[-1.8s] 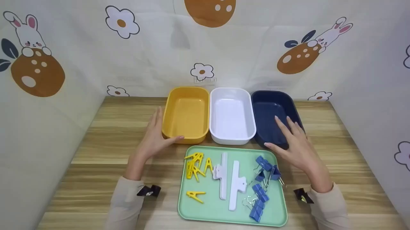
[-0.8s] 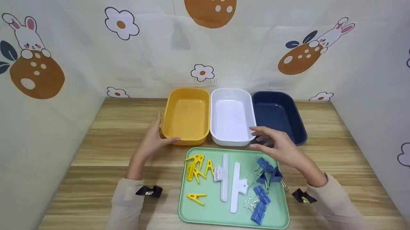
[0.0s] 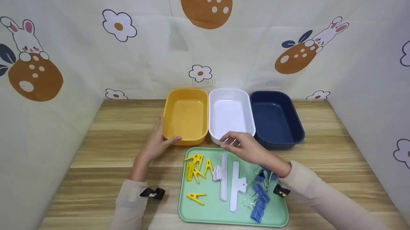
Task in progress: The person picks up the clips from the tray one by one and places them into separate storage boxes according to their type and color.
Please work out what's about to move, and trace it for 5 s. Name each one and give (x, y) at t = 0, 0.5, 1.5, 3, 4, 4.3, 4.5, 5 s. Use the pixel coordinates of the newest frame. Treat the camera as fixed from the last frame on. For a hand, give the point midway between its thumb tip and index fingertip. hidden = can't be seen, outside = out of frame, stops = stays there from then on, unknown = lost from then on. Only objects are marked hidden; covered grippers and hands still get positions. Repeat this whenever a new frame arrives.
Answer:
yellow clothespin: (208, 166) (208, 166) (208, 166) (206, 158) (204, 143) (204, 134) (203, 130) (199, 121)
right hand: (219, 147) (211, 151) (206, 163) (207, 160) (206, 146) (205, 138) (205, 134) (201, 126)

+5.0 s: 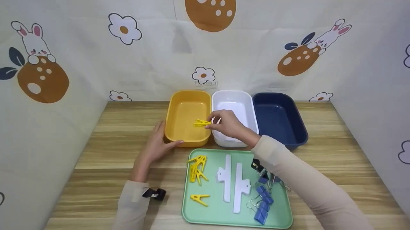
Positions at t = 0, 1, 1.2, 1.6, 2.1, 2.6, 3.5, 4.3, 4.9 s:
yellow clothespin: (203, 123) (196, 112) (194, 111) (193, 109) (194, 121) stops
right hand: (204, 128) (196, 116) (194, 115) (193, 113) (192, 113) (194, 114) (198, 130) (199, 157) (202, 179)

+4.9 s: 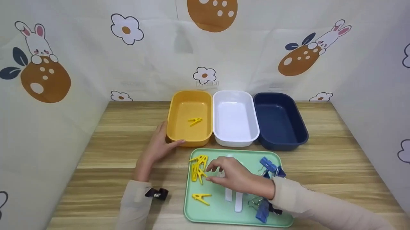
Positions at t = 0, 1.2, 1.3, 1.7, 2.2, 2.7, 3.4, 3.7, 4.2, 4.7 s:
yellow clothespin: (201, 197) (201, 197) (200, 197) (199, 193) (199, 182) (201, 167) (204, 150) (205, 143) (206, 134) (205, 128)
right hand: (204, 178) (204, 201) (205, 201) (204, 196) (203, 186) (206, 173) (209, 155) (209, 150) (209, 141) (210, 135)

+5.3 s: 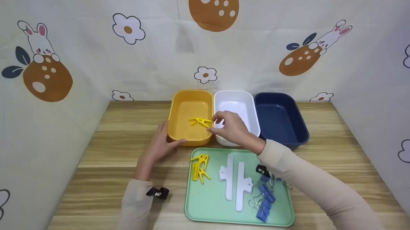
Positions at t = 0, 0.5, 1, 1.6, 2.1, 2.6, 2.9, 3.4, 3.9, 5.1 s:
yellow clothespin: (203, 121) (200, 117) (198, 114) (195, 113) (197, 131) stops
right hand: (207, 128) (203, 123) (201, 119) (198, 117) (196, 118) (197, 118) (199, 121) (199, 136) (197, 151) (194, 166)

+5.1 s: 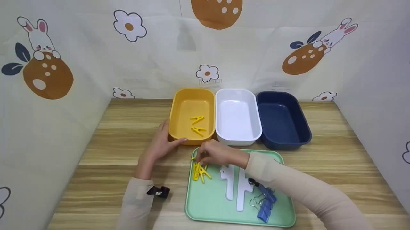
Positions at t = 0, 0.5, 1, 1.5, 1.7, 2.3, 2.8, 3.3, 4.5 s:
yellow clothespin: (196, 171) (195, 170) (196, 167) (197, 163) (197, 160) (197, 149) (199, 139) (201, 127) (197, 110)
right hand: (195, 165) (196, 165) (199, 164) (200, 159) (200, 157) (200, 148) (202, 137) (204, 128) (199, 111)

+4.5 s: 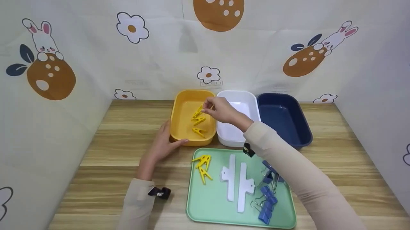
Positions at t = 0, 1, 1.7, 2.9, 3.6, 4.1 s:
yellow clothespin: (199, 111) (204, 122) stops
right hand: (200, 113) (197, 112) (203, 119) (208, 146) (207, 159) (206, 161)

